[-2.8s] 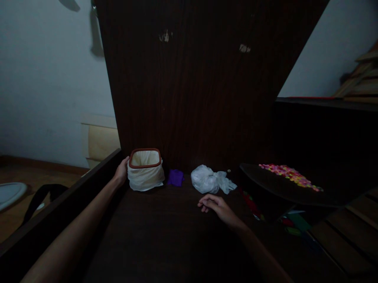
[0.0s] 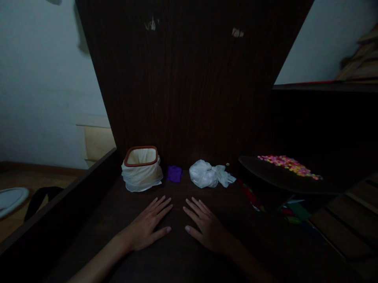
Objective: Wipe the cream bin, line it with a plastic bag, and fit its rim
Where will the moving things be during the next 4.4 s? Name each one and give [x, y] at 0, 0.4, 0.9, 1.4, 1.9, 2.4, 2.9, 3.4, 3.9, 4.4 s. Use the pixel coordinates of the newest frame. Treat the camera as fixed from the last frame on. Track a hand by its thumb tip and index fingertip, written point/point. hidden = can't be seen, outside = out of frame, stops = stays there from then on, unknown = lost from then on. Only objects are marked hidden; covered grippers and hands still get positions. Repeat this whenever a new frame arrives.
cream plastic bin: [142, 168] [142, 168] [142, 168] [142, 168] [142, 168] [142, 168] [142, 168] [146, 169] [161, 198] [178, 214]
brown bin rim: [141, 156] [141, 156] [141, 156] [141, 156] [141, 156] [141, 156] [141, 156] [143, 157] [158, 177] [176, 195]
white plastic liner bag: [142, 175] [142, 175] [142, 175] [142, 175] [142, 175] [142, 175] [142, 175] [147, 176] [164, 206] [179, 230]
right hand: [187, 230]/[182, 210] [187, 228]/[182, 209] [186, 228]/[182, 209] [187, 228]/[183, 209] [187, 228]/[183, 209] [185, 228]/[182, 209] [185, 228]/[181, 209] [186, 226]/[182, 209] [196, 201]/[190, 184] [182, 222]/[182, 169]

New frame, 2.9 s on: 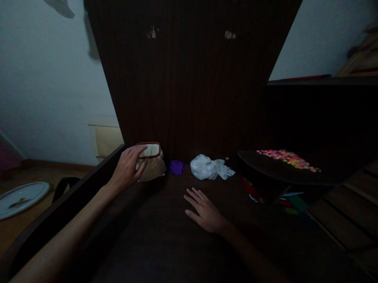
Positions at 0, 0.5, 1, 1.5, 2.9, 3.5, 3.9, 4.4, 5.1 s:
cream plastic bin: [150, 161] [150, 162] [162, 183] [176, 198] [171, 198] [166, 198] [159, 205] stops
brown bin rim: [148, 150] [148, 151] [160, 167] [174, 182] [180, 166] [220, 209] [207, 213] stops
white plastic liner bag: [152, 167] [151, 168] [166, 191] [178, 211] [179, 207] [169, 207] [171, 207] [166, 195] [164, 191]
left hand: [147, 159]/[148, 148] [143, 160]/[145, 161] [155, 180]/[156, 183] [172, 199]/[174, 196] [175, 211]/[171, 174] [156, 222]/[156, 170] [152, 225]/[150, 176] [146, 190]/[151, 178] [142, 187]/[149, 176]
right hand: [185, 212]/[182, 197] [186, 211]/[183, 197] [194, 187]/[189, 174] [180, 203]/[182, 160] [198, 184]/[198, 150] [233, 233]/[224, 193] [221, 224]/[217, 186] [193, 197]/[192, 184] [193, 176]/[194, 177]

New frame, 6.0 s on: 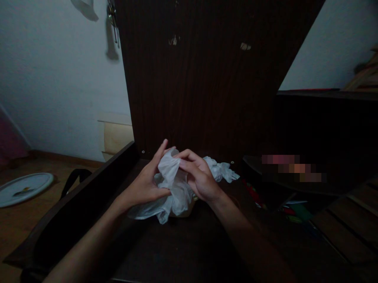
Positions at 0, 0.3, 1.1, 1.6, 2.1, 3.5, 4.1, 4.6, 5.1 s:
white plastic liner bag: [171, 186] [159, 163] [168, 157] [162, 144] [179, 146] [155, 157] [157, 158] [146, 160] [146, 160]
white plastic bag with handles: [220, 171] [220, 171] [220, 171] [220, 171] [220, 171] [209, 168] [213, 168] [219, 151] [186, 159]
left hand: [176, 187]/[173, 146] [157, 153]/[155, 151] [173, 172]/[163, 137] [169, 156]/[174, 138] [181, 167]/[194, 144] [152, 160]/[151, 156] [149, 158]/[143, 163] [155, 172]/[147, 183] [150, 175]/[143, 187]
right hand: [178, 161]/[175, 163] [174, 163]/[175, 148] [169, 149]/[170, 143] [158, 139]/[156, 137] [186, 126]/[174, 136] [216, 167]/[214, 161] [217, 167]/[217, 163] [228, 149]/[230, 146] [199, 153]/[200, 148]

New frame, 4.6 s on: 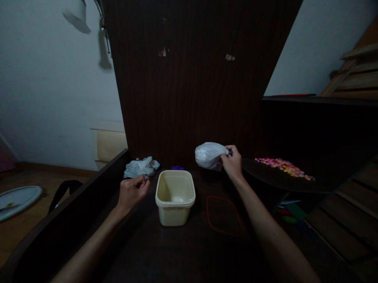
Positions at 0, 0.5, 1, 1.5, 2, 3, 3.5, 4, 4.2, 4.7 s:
white plastic bag with handles: [211, 156] [176, 165] [173, 180] [171, 180] [178, 178] [174, 181] stops
left hand: [148, 179]/[140, 191] [144, 183]/[136, 196] [146, 182]/[136, 196] [170, 187]/[165, 171] [174, 188]/[170, 183] [172, 173]/[176, 170] [171, 173]/[167, 171] [172, 175]/[178, 173] [172, 175]/[178, 174] [171, 176]/[174, 177]
right hand: [220, 153]/[222, 150] [191, 159]/[191, 153] [182, 170]/[178, 166] [183, 172]/[179, 171] [187, 172]/[177, 167] [177, 174]/[177, 168] [175, 177]/[179, 168] [178, 180]/[180, 177] [178, 182]/[183, 180] [181, 178]/[183, 177]

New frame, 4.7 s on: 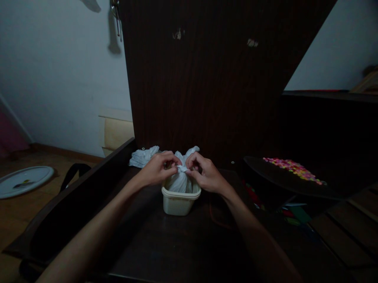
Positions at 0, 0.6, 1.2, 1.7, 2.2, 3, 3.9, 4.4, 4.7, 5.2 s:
white plastic bag with handles: [182, 174] [180, 174] [182, 175] [180, 176] [181, 173] [181, 175] [183, 173] [180, 175] [181, 173] [194, 150]
left hand: [177, 167]/[181, 169] [180, 164]/[178, 168] [179, 165]/[179, 168] [176, 161]/[176, 167] [174, 159]/[174, 164] [178, 159]/[175, 162] [176, 157]/[175, 157] [179, 154]/[175, 148] [173, 154]/[168, 148] [177, 163]/[176, 149]
right hand: [187, 171]/[190, 169] [183, 167]/[182, 170] [188, 171]/[191, 174] [181, 171]/[183, 171] [188, 170]/[192, 166] [179, 172]/[187, 170] [200, 166]/[202, 170] [185, 168]/[184, 162] [196, 158]/[199, 159] [217, 123]/[204, 122]

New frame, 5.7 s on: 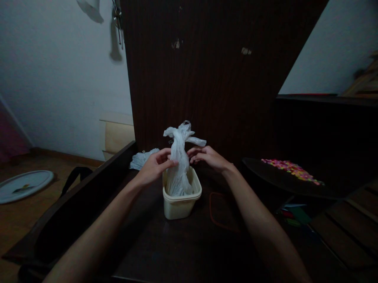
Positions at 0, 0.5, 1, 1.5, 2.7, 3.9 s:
white plastic bag with handles: [180, 161] [178, 158] [178, 161] [178, 164] [181, 181] [181, 209]
left hand: [179, 163]/[180, 156] [164, 149]/[163, 146] [148, 141]/[147, 143] [143, 147]/[136, 142] [165, 204]/[165, 214] [160, 196]/[164, 195]
right hand: [191, 159]/[187, 156] [193, 152]/[191, 151] [199, 152]/[200, 149] [206, 164]/[210, 163] [212, 157]/[215, 147] [218, 225]/[217, 228]

